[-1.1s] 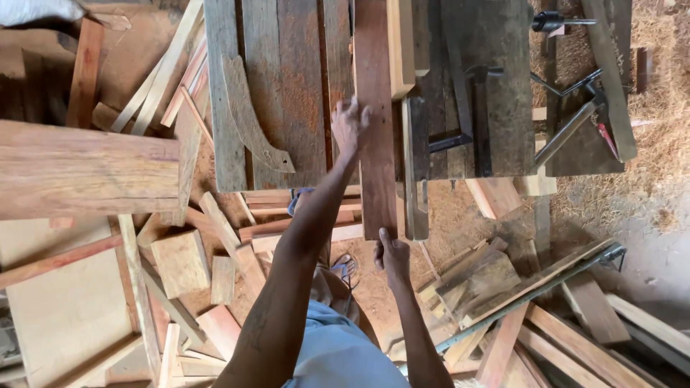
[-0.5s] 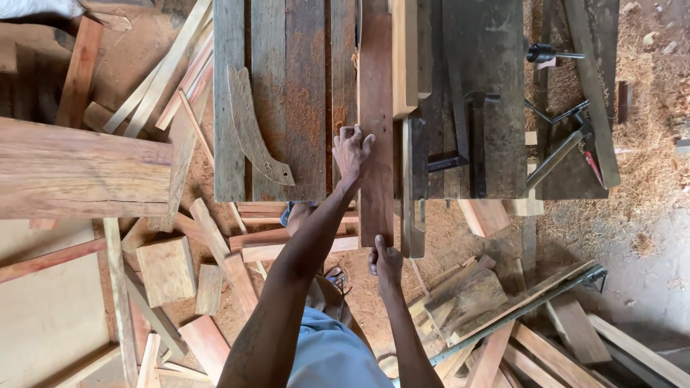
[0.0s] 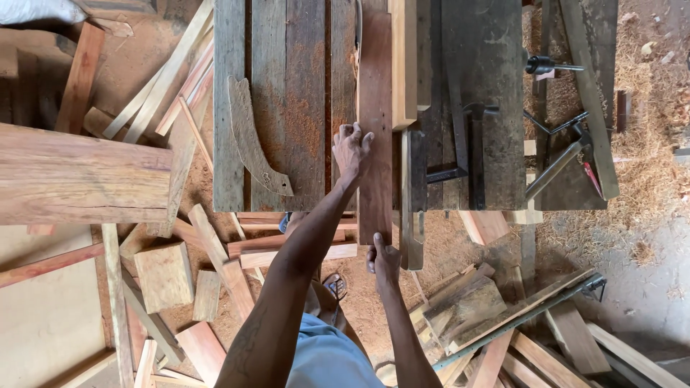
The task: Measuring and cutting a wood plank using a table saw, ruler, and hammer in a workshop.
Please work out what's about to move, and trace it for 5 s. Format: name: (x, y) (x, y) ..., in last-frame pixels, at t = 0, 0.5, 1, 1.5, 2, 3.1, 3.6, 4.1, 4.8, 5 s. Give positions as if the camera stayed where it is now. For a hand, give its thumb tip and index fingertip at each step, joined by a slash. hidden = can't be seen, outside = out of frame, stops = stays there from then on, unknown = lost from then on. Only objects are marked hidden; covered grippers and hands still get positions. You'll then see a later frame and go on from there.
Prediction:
reddish-brown wood plank: (375, 127) (375, 111) (373, 98) (374, 87) (375, 72) (377, 55) (386, 92) (384, 72) (376, 48) (377, 48)
curved wooden push stick: (248, 145) (248, 145) (248, 145) (248, 145) (248, 145) (297, 138) (400, 228) (389, 217) (383, 211) (383, 209)
right hand: (377, 233)/(370, 251) (377, 219)/(371, 236) (376, 209)/(369, 226) (376, 197)/(370, 214) (377, 186)/(372, 203) (313, 183)/(316, 149) (406, 259)/(418, 233) (391, 240)/(403, 213) (385, 231)/(400, 205) (386, 229)/(400, 203)

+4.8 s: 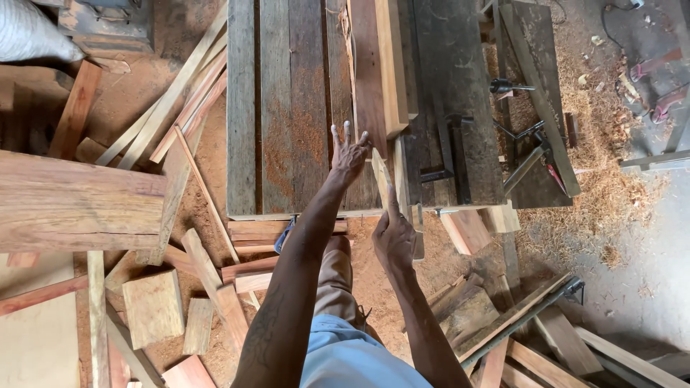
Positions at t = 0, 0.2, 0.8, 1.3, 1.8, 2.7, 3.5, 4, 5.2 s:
reddish-brown wood plank: (368, 67) (369, 67) (370, 69) (361, 72) (362, 67) (362, 65) (365, 57) stops
curved wooden push stick: (385, 188) (385, 186) (387, 177) (382, 170) (382, 163) (382, 153) (384, 145) (383, 140) (382, 127)
left hand: (358, 148)/(372, 145) (361, 147)/(371, 146) (288, 168)/(297, 144) (236, 167)/(230, 178) (237, 166)/(231, 178) (237, 167)/(231, 179) (237, 169)/(229, 182) stops
right hand: (385, 212)/(397, 186) (386, 210)/(397, 185) (387, 199)/(399, 174) (383, 191)/(394, 164) (384, 183)/(394, 158) (385, 173)/(395, 148) (383, 165)/(396, 141) (384, 158)/(396, 134) (383, 143)/(394, 118)

